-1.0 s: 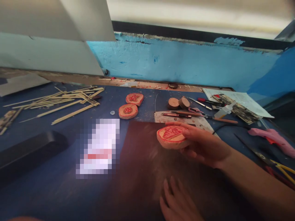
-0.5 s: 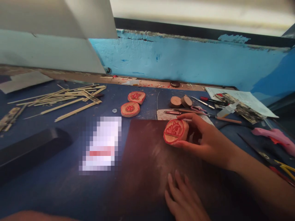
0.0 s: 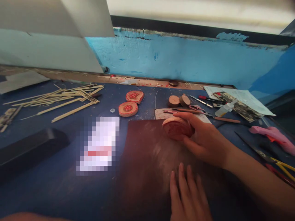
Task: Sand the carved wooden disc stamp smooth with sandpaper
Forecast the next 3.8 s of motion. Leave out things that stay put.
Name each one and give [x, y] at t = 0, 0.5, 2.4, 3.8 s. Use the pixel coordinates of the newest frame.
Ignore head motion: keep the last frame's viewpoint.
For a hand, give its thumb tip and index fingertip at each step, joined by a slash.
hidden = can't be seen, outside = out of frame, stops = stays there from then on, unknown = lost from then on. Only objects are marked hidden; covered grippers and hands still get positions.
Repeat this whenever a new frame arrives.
carved wooden disc stamp: [177, 128] [165, 158] [162, 157] [179, 130]
right hand: [184, 136]/[173, 116] [171, 155]/[167, 155] [166, 153]/[164, 155] [173, 142]/[173, 143]

